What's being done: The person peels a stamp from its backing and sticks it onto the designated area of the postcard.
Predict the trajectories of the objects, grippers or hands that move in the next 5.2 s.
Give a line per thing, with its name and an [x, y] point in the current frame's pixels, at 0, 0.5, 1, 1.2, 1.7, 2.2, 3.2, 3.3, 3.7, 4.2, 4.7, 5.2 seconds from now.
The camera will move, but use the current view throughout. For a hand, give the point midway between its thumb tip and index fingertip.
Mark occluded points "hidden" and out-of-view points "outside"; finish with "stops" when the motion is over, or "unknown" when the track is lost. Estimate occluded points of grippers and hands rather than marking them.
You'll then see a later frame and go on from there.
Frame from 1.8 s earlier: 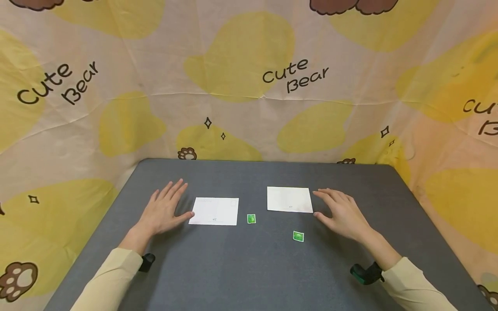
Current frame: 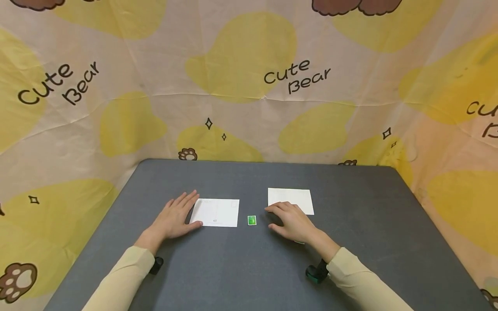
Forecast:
green postage stamp: [252, 221] [252, 221] [252, 221] [252, 221] [251, 221] [251, 221] [253, 218] [254, 218] [256, 214] [260, 210] stops
right hand: [264, 218] [254, 219] [249, 222] [249, 222] [248, 222] [248, 222] [251, 216] [252, 215] [253, 211] [259, 207] stops

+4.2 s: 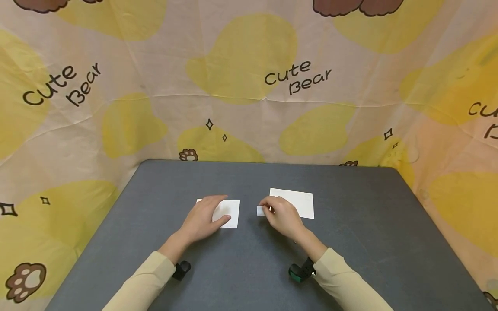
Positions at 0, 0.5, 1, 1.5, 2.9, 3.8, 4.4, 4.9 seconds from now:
left hand: [225, 207] [238, 209] [246, 213] [254, 215] [259, 216] [260, 218] [259, 218] [256, 218]
right hand: [259, 208] [260, 208] [259, 206] [262, 206] [268, 212] [263, 217] [266, 216] [269, 214]

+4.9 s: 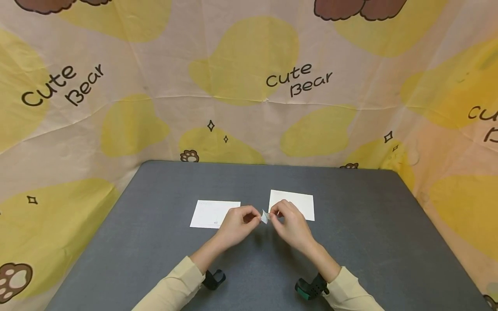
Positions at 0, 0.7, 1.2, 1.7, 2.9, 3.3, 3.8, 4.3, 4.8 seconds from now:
green postage stamp: [264, 218] [258, 217] [252, 214] [251, 213] [254, 212] [257, 213] stops
small white backing paper: [268, 215] [270, 212] [266, 226] [262, 236] stops
left hand: [257, 220] [250, 220] [243, 217] [242, 216] [245, 215] [249, 216] stops
right hand: [270, 215] [275, 213] [269, 224] [265, 234] [261, 215] [261, 214] [262, 215] [265, 215] [261, 217]

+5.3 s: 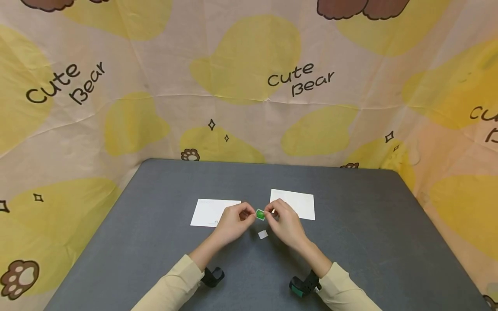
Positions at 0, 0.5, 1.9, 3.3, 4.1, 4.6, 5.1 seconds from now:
left hand: [252, 217] [253, 218] [252, 217] [230, 219] [206, 212] [202, 212] unknown

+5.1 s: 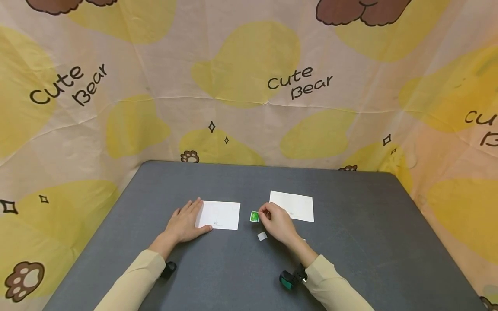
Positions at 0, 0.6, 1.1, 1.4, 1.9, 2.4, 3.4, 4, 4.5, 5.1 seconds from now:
green postage stamp: [254, 217] [248, 213] [245, 209] [243, 209] [238, 208] [234, 206] stops
right hand: [257, 215] [250, 211] [247, 207] [244, 207] [239, 205] stops

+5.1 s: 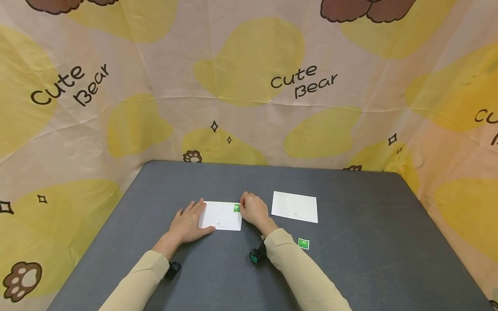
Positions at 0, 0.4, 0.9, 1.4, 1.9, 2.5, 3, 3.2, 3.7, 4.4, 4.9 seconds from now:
right hand: [239, 205] [238, 204] [238, 205] [234, 210] [233, 215] [233, 216] [232, 216] [232, 216] [232, 216] [236, 217] [236, 218]

